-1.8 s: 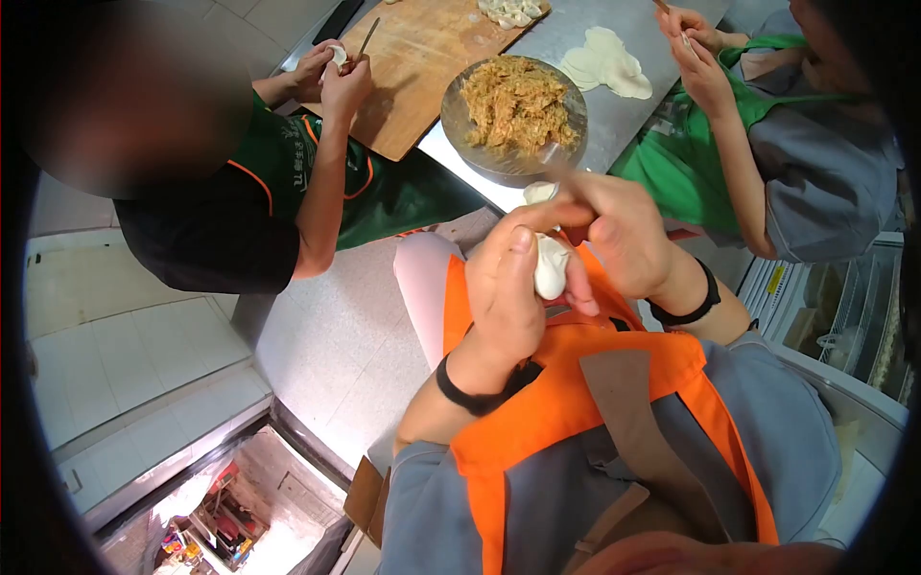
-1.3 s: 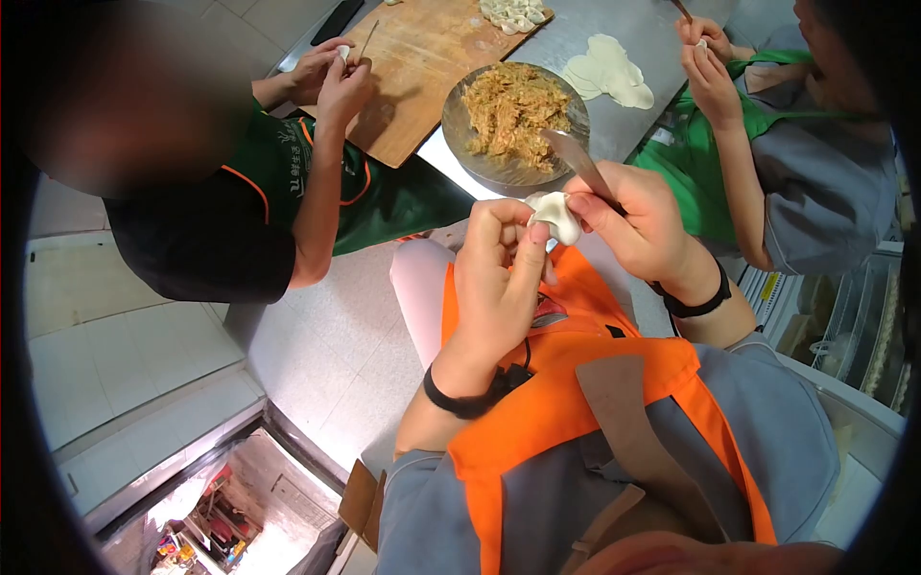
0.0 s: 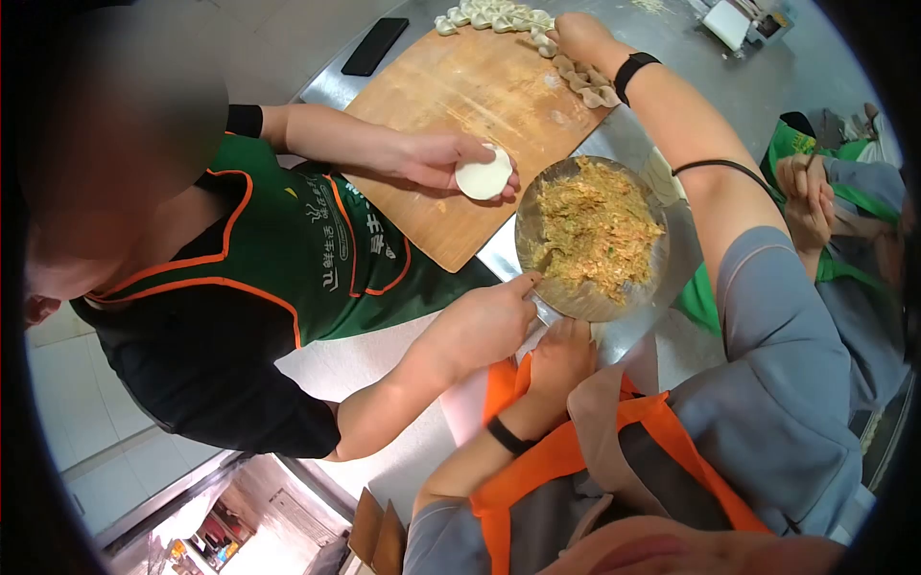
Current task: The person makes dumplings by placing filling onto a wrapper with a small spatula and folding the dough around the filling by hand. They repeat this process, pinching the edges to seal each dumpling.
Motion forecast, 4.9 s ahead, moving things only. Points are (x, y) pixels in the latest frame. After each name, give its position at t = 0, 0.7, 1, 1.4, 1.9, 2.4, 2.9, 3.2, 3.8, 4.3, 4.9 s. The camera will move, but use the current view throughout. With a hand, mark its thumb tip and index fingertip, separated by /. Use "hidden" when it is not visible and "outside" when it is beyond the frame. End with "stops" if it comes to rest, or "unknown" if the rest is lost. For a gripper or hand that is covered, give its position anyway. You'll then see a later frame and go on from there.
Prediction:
small metal spatula: (544, 45) (639, 390) (646, 390) (684, 361) (674, 368) (646, 409) (624, 297) (610, 346) (603, 380) (642, 326) (629, 359)
round dumpling wrapper: hidden (624, 391) (642, 408) (637, 402) (632, 410) (624, 442) (591, 365) (584, 356) (562, 356) (596, 361) (584, 342)
left hand: (590, 345)/(581, 337) (619, 387)/(617, 380) (636, 411)/(632, 401) (624, 414)/(627, 397) (616, 406)/(613, 397) (627, 439)/(633, 419) (590, 360)/(601, 344) (558, 340)/(585, 326) (533, 352)/(571, 328) (580, 339)/(606, 333) (562, 334)/(596, 311)
right hand: (555, 32)/(564, 34) (636, 414)/(640, 399) (644, 422)/(653, 407) (662, 405)/(658, 395) (657, 402)/(648, 396) (641, 437)/(638, 422) (649, 310)/(638, 298) (629, 361)/(614, 346) (633, 387)/(620, 381) (670, 352)/(661, 338) (656, 371)/(650, 373)

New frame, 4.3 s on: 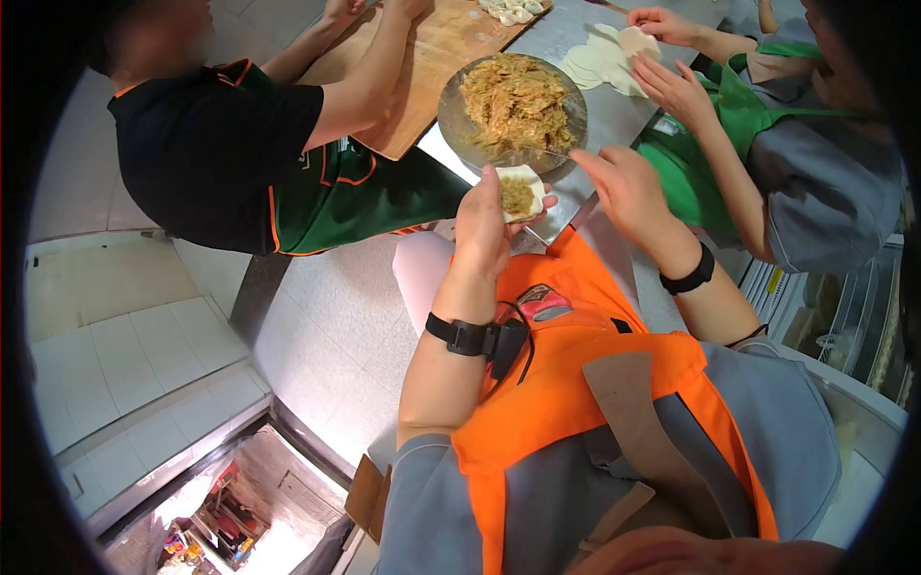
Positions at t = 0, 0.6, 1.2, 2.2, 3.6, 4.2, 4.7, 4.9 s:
small metal spatula: (554, 154) (551, 189) (588, 183) (603, 221) (592, 151) outside outside outside
round dumpling wrapper: (517, 194) (498, 175) (540, 194) (567, 240) (564, 219) (506, 27) outside outside
left hand: (489, 165)/(523, 170) (472, 163)/(505, 146) (514, 180)/(552, 176) (560, 226)/(579, 196) (540, 216)/(537, 214) (473, 189)/(490, 183) (430, 196)/(443, 189) (426, 195)/(437, 189)
right hand: (594, 179)/(578, 164) (583, 198)/(580, 205) (574, 186)/(568, 175) (581, 225)/(590, 214) (583, 202)/(574, 199) (511, 21)/(514, 23) outside outside

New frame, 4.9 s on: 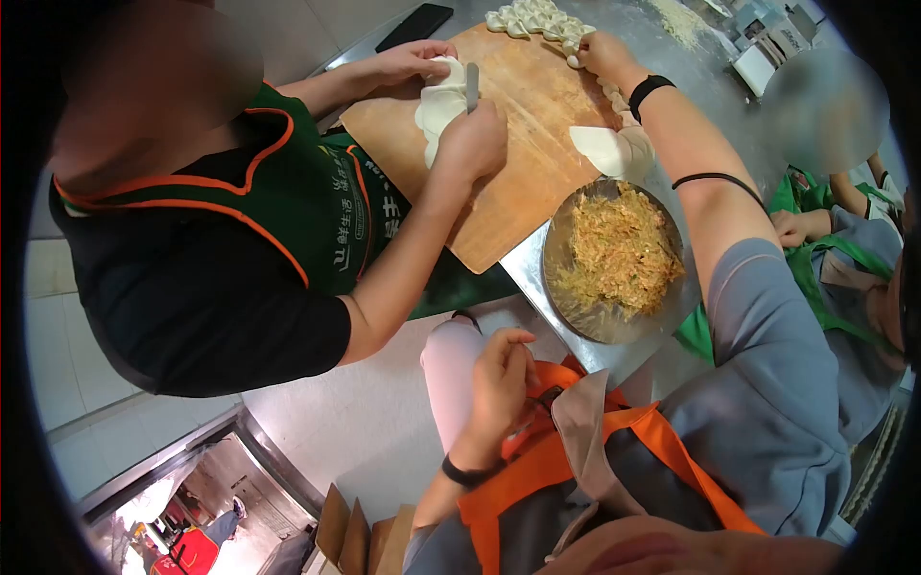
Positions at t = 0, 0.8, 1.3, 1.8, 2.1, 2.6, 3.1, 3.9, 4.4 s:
small metal spatula: (561, 46) (707, 183) (643, 384) (652, 350) (651, 358) (650, 371) (661, 315) (617, 386) (671, 404)
round dumpling wrapper: hidden (687, 243) (629, 408) (629, 404) (613, 404) (622, 411) (595, 384) (602, 365) (629, 402)
round dumpling wrapper: hidden (684, 222) (633, 405) (635, 393) (629, 350) (651, 380) stops
left hand: (518, 346)/(531, 341) (607, 389)/(608, 379) (632, 396)/(638, 388) (623, 404)/(628, 401) (602, 403)/(613, 397) (616, 407)/(623, 398) (596, 375)/(607, 362) (582, 356)/(613, 339) (619, 387)/(640, 376)
right hand: (574, 54)/(582, 51) (700, 240)/(696, 229) (642, 416)/(645, 399) (646, 382)/(641, 380) (650, 337)/(648, 335) (644, 401)/(637, 394) (686, 329)/(676, 315) (642, 399)/(628, 395) (661, 403)/(662, 401)

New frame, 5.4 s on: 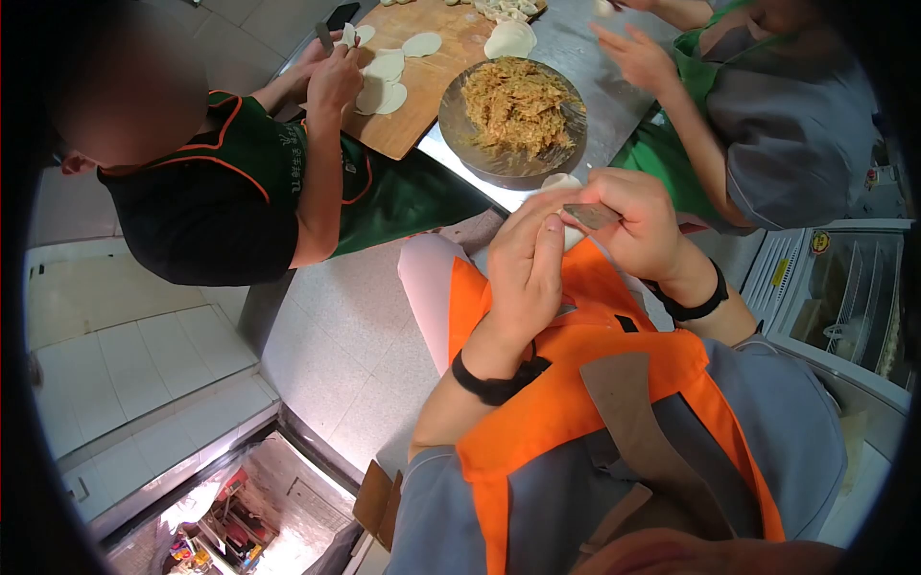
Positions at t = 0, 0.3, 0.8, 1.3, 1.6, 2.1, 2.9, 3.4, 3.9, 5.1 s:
small metal spatula: (591, 216) (589, 202) (585, 174) (628, 192) (627, 189) (650, 189) (597, 196) (499, 19) (457, 2) (578, 160)
round dumpling wrapper: (561, 218) (578, 278) (553, 268) (562, 233) (567, 219) (579, 230) (547, 210) (482, 40) (466, 8) hidden
round dumpling wrapper: (561, 184) (561, 184) (561, 184) (561, 184) (561, 184) (561, 184) (561, 184) (561, 184) (561, 184) (552, 207)
left hand: (555, 214)/(571, 194) (557, 238)/(606, 256) (524, 230)/(572, 214) (581, 247)/(550, 210) (566, 249)/(553, 234) (565, 252)/(550, 204) (566, 233)/(538, 188) (504, 197)/(499, 183) (515, 208)/(510, 202) (536, 206)/(532, 203)
right hand: (568, 217)/(585, 214) (567, 254)/(554, 233) (579, 222)/(575, 230) (591, 208)/(577, 204) (596, 210)/(579, 194) (601, 214)/(588, 203) (577, 214)/(572, 195) (485, 28)/(489, 30) (463, 1)/outside (574, 200)/(577, 197)

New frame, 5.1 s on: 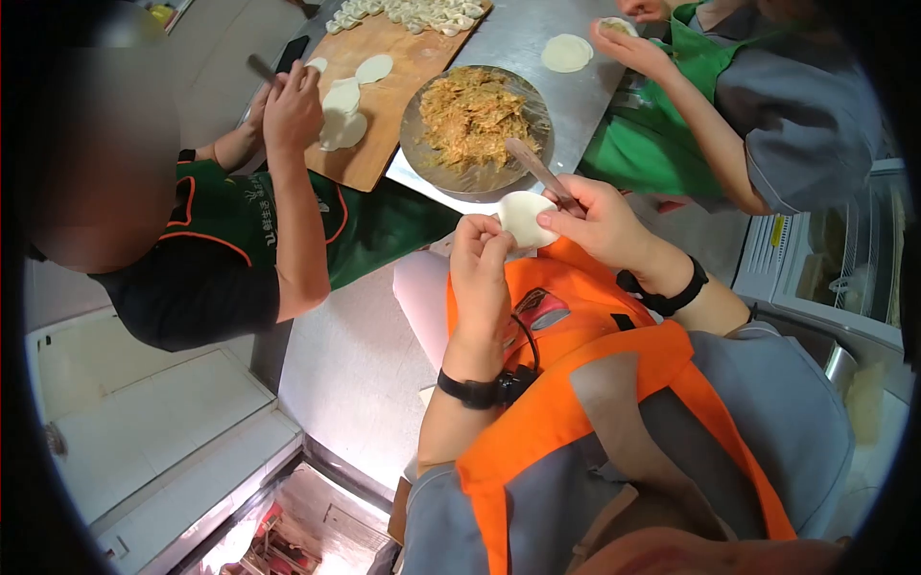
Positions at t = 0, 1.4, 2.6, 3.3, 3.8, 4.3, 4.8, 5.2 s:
small metal spatula: (541, 172) (527, 147) (531, 213) (507, 181) (543, 160) (537, 180) (577, 209) (560, 254)
round dumpling wrapper: (525, 220) (485, 210) (486, 205) (506, 220) (515, 230) (513, 253) (516, 270) (529, 266)
left hand: (505, 228)/(500, 226) (451, 199)/(469, 187) (453, 206)/(484, 182) (476, 229)/(516, 204) (501, 249)/(503, 216) (528, 268)/(490, 235) (528, 291)/(524, 241) (515, 276)/(533, 240)
right hand: (542, 217)/(546, 212) (564, 143)/(545, 140) (538, 216)/(527, 203) (526, 207)/(521, 199) (525, 213)/(516, 200) (530, 239)/(527, 222) (537, 263)/(540, 248) (542, 265)/(552, 257)

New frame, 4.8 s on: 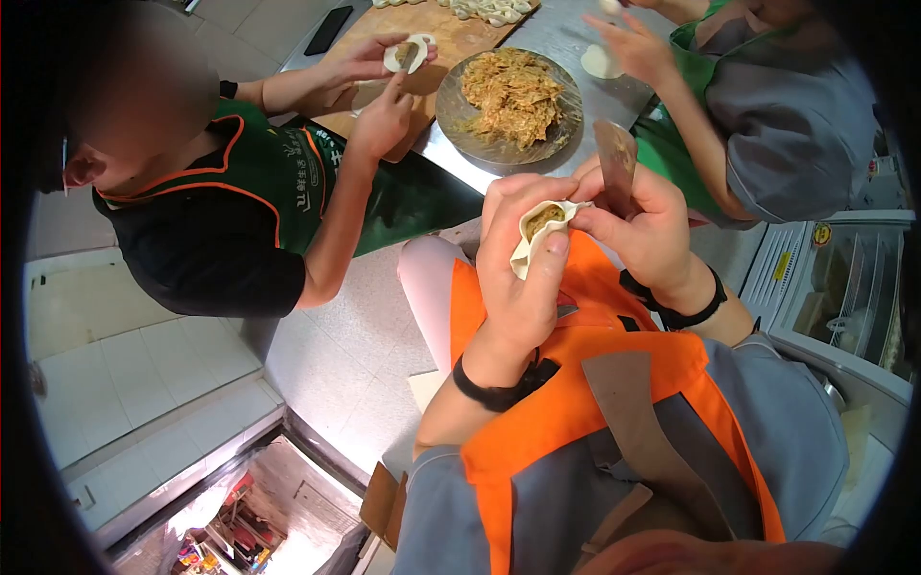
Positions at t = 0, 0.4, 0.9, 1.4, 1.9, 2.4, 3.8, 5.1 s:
small metal spatula: (616, 167) (595, 208) (538, 229) (580, 187) (642, 166) (644, 173) (538, 45) (603, 83)
round dumpling wrapper: (543, 233) (555, 231) (569, 287) (543, 274) (563, 216) (575, 232) (501, 69) hidden
left hand: (563, 236)/(564, 189) (551, 221)/(571, 191) (545, 256)/(595, 254) (516, 235)/(554, 196) (564, 232)/(523, 210) (551, 246)/(540, 233) (508, 193)/(495, 173) (538, 227)/(541, 224)
right hand: (572, 215)/(577, 199) (576, 217)/(588, 210) (565, 263)/(547, 239) (561, 243)/(555, 235) (593, 202)/(571, 184) (591, 219)/(582, 211) (516, 55)/(518, 54) (600, 109)/(615, 106)

